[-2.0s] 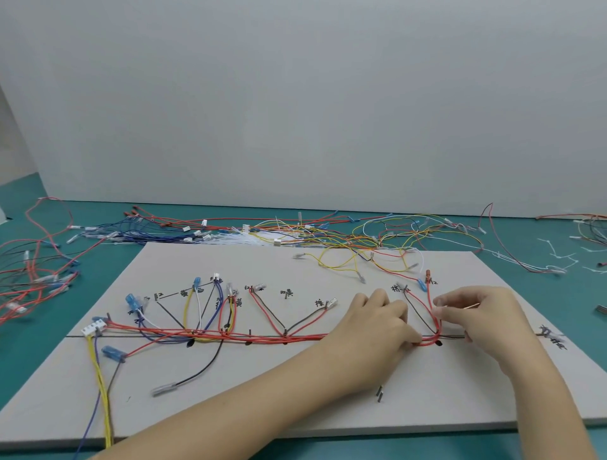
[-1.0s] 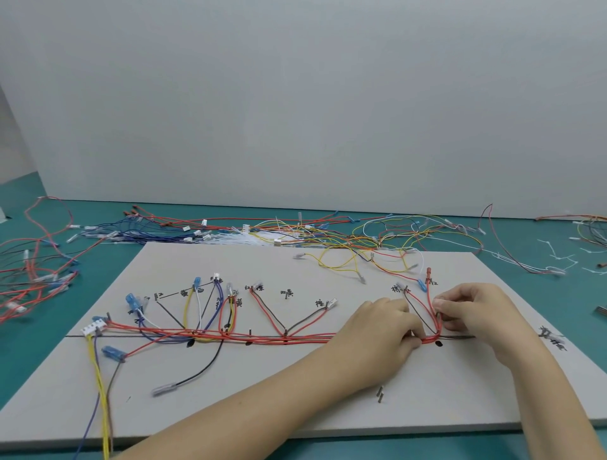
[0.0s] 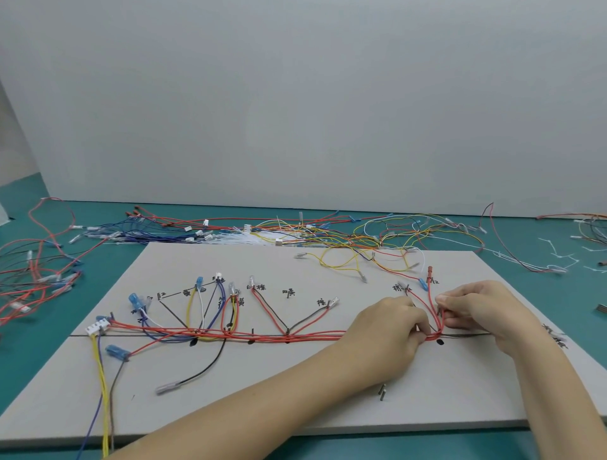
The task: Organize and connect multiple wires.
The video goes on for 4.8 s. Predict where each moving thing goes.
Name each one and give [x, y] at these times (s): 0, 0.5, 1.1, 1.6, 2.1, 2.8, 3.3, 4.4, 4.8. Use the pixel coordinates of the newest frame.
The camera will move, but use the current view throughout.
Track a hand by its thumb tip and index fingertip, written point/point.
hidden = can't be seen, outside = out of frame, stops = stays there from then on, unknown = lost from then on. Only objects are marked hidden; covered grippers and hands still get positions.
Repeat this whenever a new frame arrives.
red and black branched wire: [324, 334] [324, 334] [324, 334] [324, 334] [324, 335] [370, 336] [370, 336] [324, 335] [324, 335]
left hand: [420, 327]/[425, 324] [422, 326]/[422, 324] [428, 326]/[426, 323] [428, 325]/[426, 323] [427, 325]/[425, 323] [407, 287]/[402, 293] [270, 274]/[267, 278] [251, 279]/[255, 283] [259, 284]/[258, 287]
right hand: [435, 303]/[436, 306] [436, 298]/[436, 301] [438, 300]/[439, 303] [437, 305]/[439, 310] [434, 295]/[442, 307] [433, 277]/[440, 299] [432, 301]/[435, 302] stops

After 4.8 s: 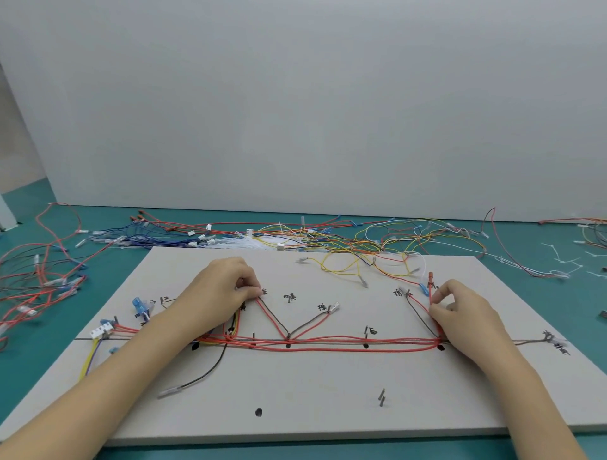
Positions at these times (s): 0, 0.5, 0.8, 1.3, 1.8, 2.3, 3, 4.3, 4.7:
red and black branched wire: [325, 340] [350, 342] [359, 337] stops
blue, red and white wire: [102, 405] [102, 405] [102, 405] [102, 405] [136, 386] [155, 392] [257, 349] [287, 344] [261, 308]
yellow wire: [89, 360] [89, 360] [89, 360] [89, 360] [89, 360] [89, 360] [272, 382] [169, 410] [145, 417]
left hand: [261, 288]/[259, 291] [280, 285]/[277, 290] [294, 282]/[289, 285] [125, 316]/[165, 315] [140, 343]/[153, 339] [162, 342]/[162, 337] [272, 305]/[281, 305] [279, 255]/[280, 282] [250, 234]/[262, 257]
right hand: [434, 304]/[435, 305] [458, 311]/[455, 312] [465, 302]/[464, 304] [440, 288]/[445, 295] [442, 291]/[443, 301] [440, 292]/[443, 302] [396, 281]/[396, 286] [242, 425]/[236, 447] [253, 350]/[253, 360]

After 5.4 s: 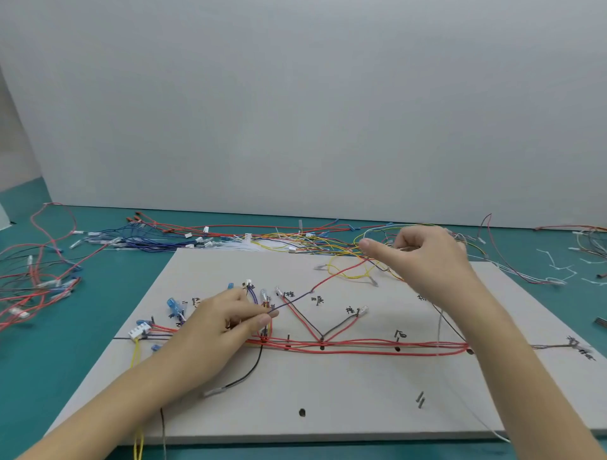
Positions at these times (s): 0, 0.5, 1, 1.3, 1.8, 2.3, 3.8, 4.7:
blue, red and white wire: [346, 268] [308, 310] [285, 319] [286, 330] [296, 323] [278, 285] [252, 300] [250, 301]
left hand: [270, 313]/[280, 321] [264, 307]/[261, 315] [243, 321]/[244, 321] [239, 335]/[240, 333] stops
right hand: [363, 240]/[403, 265] [316, 290]/[307, 294] [296, 310]/[309, 328] [301, 334]/[309, 334] [315, 316]/[313, 321] [284, 272]/[285, 279] [261, 272]/[266, 268] [249, 274]/[255, 272]

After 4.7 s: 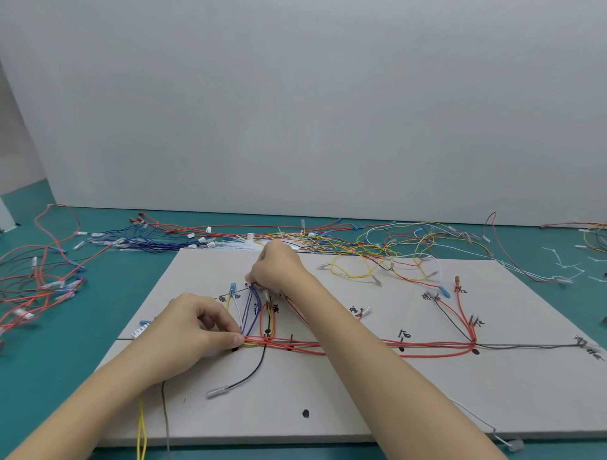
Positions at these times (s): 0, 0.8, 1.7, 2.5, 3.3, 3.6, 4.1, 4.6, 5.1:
blue, red and white wire: [252, 302] [247, 322] [242, 302] [212, 298] [205, 298] [203, 300] [203, 305] [216, 318] [244, 337]
left hand: [246, 338]/[242, 336] [240, 318]/[243, 322] [240, 305]/[242, 301] [189, 297]/[201, 301] [188, 292]/[199, 298] [189, 291]/[199, 298] [188, 300]/[198, 306] [207, 308]/[204, 287] [222, 326]/[231, 333]
right hand: [251, 274]/[258, 272] [227, 281]/[227, 277] [240, 279]/[233, 300] [239, 289]/[243, 294] [211, 300]/[237, 299] [200, 301]/[237, 295] [205, 315]/[232, 299] [255, 319]/[270, 322] [251, 336]/[273, 341]

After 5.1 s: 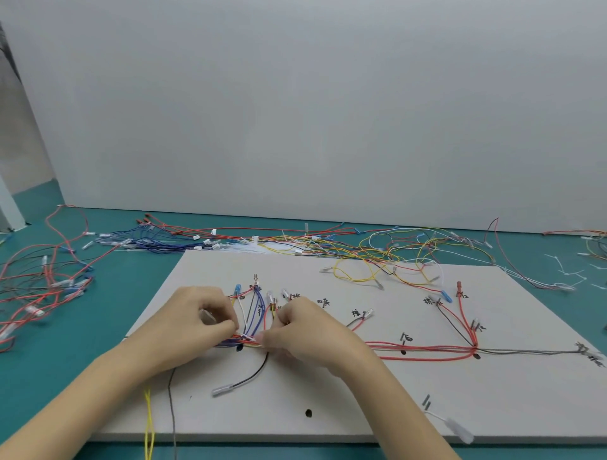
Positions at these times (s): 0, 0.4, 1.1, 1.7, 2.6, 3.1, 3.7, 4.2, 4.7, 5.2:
blue, red and white wire: [249, 338] [257, 345] [292, 345] [304, 347] [358, 352] [363, 351] [365, 352] [382, 347] [283, 342] [285, 343]
left hand: [226, 326]/[236, 333] [240, 330]/[235, 337] [251, 336]/[243, 337] [257, 339]/[257, 320] [341, 348]/[343, 342] [330, 345]/[339, 347] [326, 339]/[338, 345] [370, 341]/[374, 326] [396, 337]/[395, 335] [409, 341]/[395, 341]
right hand: [255, 336]/[276, 342] [271, 339]/[296, 350] [338, 347]/[359, 364] [375, 351]/[391, 362] [393, 351]/[389, 352] [407, 344]/[410, 344] [411, 354]/[429, 362] [411, 341]/[410, 337] [407, 340]/[412, 339] [414, 324]/[409, 325]

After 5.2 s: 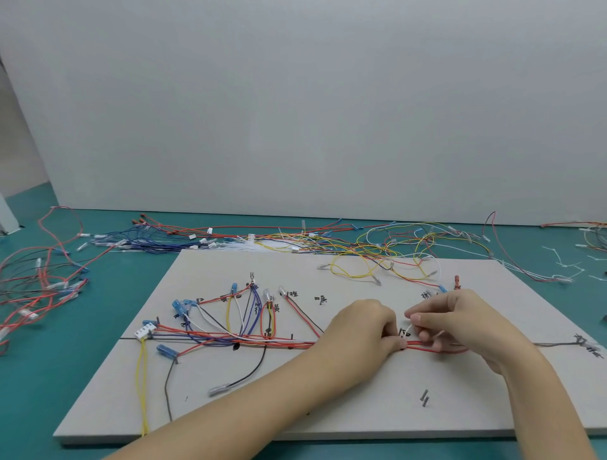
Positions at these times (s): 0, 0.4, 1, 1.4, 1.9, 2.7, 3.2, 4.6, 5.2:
blue, red and white wire: [280, 341] [282, 341] [282, 342] [282, 341] [284, 341] [255, 343] stops
yellow wire: [142, 392] [142, 392] [142, 392] [142, 392] [142, 392] [142, 392] [142, 392] [172, 396] [331, 319]
left hand: [407, 336]/[393, 336] [407, 333]/[383, 303] [410, 333]/[401, 315] [409, 330]/[403, 318] [407, 329]/[406, 321] [351, 268]/[358, 277] [244, 272]/[243, 278] [172, 344]/[175, 330] [286, 266]/[270, 267]
right hand: [411, 319]/[407, 320] [394, 314]/[386, 310] [394, 320]/[390, 325] [408, 332]/[401, 331] [409, 324]/[414, 343] [389, 318]/[407, 333] [393, 326]/[405, 336] [387, 314]/[405, 331] [347, 276]/[312, 298]

